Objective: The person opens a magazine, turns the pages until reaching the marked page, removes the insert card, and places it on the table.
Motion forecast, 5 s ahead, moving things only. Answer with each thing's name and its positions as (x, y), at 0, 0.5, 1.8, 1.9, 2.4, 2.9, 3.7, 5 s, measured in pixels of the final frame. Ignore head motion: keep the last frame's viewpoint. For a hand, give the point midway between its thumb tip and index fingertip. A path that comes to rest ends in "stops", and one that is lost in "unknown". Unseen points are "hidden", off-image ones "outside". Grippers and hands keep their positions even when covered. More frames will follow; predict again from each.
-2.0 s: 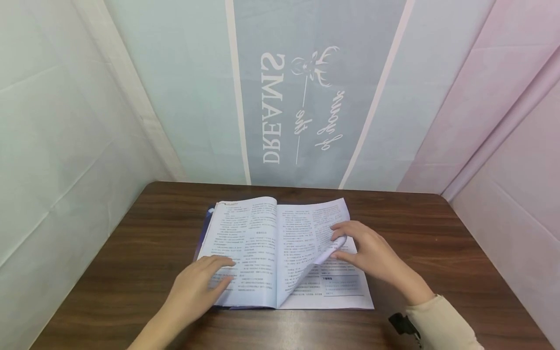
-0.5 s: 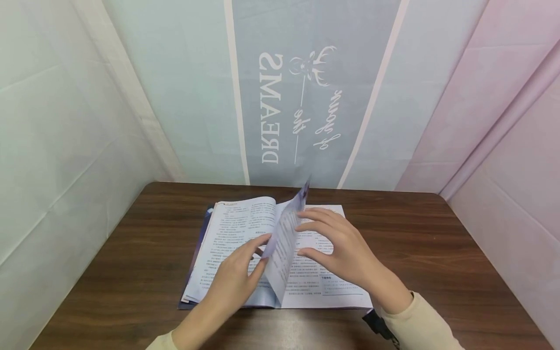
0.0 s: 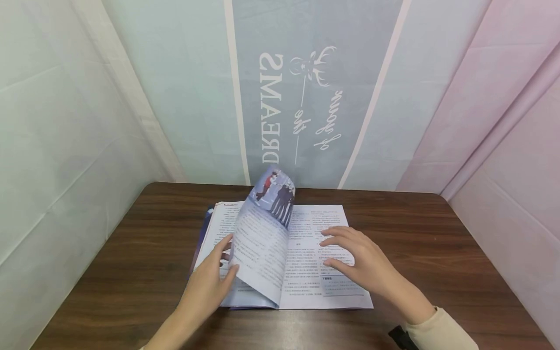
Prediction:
left hand: (237, 254) (214, 257) (207, 286) (207, 287) (211, 288) (250, 280) (300, 263) (232, 253)
right hand: (329, 258) (347, 277) (359, 291) (358, 289) (358, 276) (348, 261) (312, 247) (332, 258)

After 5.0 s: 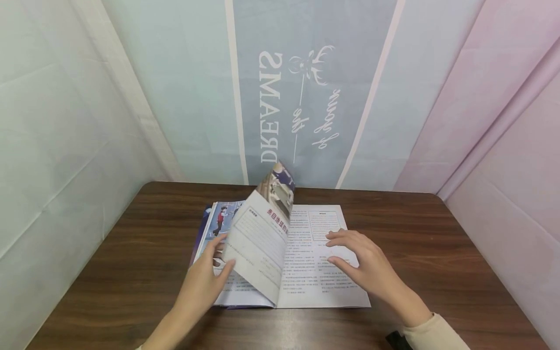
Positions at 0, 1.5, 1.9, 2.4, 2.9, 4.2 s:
left hand: (232, 251) (202, 283) (203, 285) (209, 281) (251, 261) (267, 238)
right hand: (332, 255) (360, 286) (357, 284) (347, 265) (327, 248) (308, 236)

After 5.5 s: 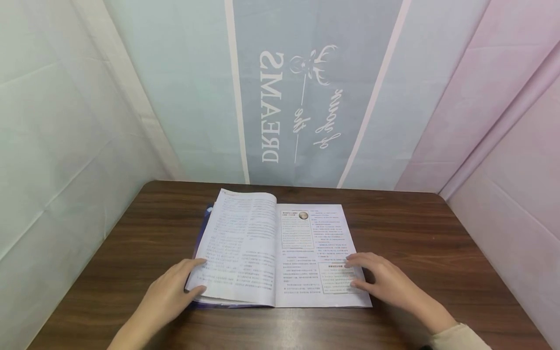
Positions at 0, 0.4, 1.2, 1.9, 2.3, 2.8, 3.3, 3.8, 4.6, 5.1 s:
left hand: (205, 278) (204, 283) (206, 287) (219, 276) (257, 277) (294, 269) (295, 255) (277, 250) (231, 251) (211, 261)
right hand: (354, 280) (356, 289) (355, 285) (348, 266) (334, 255) (317, 249) (306, 242) (320, 235) (342, 261) (351, 276)

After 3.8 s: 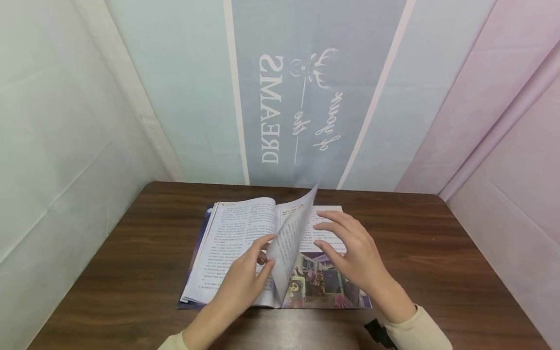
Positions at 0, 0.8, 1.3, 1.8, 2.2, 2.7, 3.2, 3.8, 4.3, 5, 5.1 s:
left hand: (277, 251) (231, 253) (212, 263) (207, 282) (206, 287) (208, 287) (208, 288) (242, 280) (276, 274) (289, 260) (287, 259)
right hand: (321, 237) (342, 262) (351, 277) (358, 286) (361, 289) (360, 288) (352, 274) (339, 257) (317, 250) (297, 251) (296, 251)

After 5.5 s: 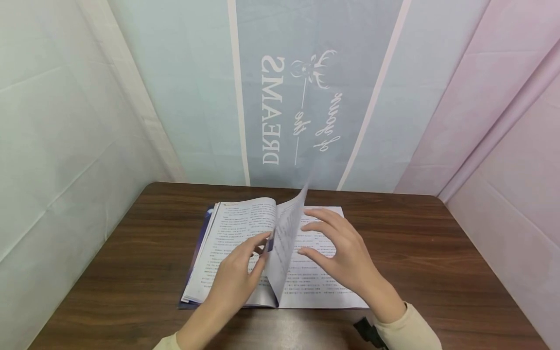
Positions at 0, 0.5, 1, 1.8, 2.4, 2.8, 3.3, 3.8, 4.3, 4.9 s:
left hand: (271, 247) (237, 249) (214, 257) (205, 281) (206, 287) (208, 287) (216, 280) (253, 277) (292, 271) (290, 258)
right hand: (305, 243) (325, 251) (344, 269) (360, 290) (360, 291) (358, 286) (353, 270) (336, 255) (316, 247) (303, 244)

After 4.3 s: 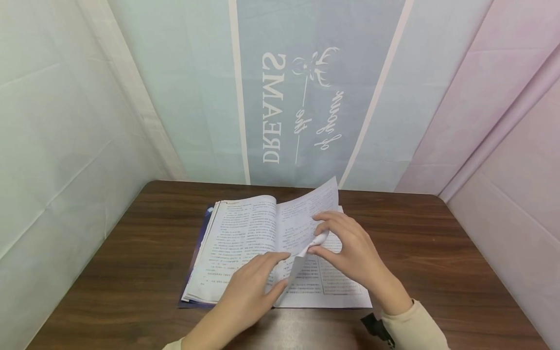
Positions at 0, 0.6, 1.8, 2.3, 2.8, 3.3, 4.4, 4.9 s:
left hand: (293, 271) (291, 258) (223, 253) (209, 257) (204, 275) (206, 283) (207, 284) (223, 272)
right hand: (318, 247) (304, 244) (339, 264) (353, 279) (360, 287) (364, 292) (357, 273) (343, 257)

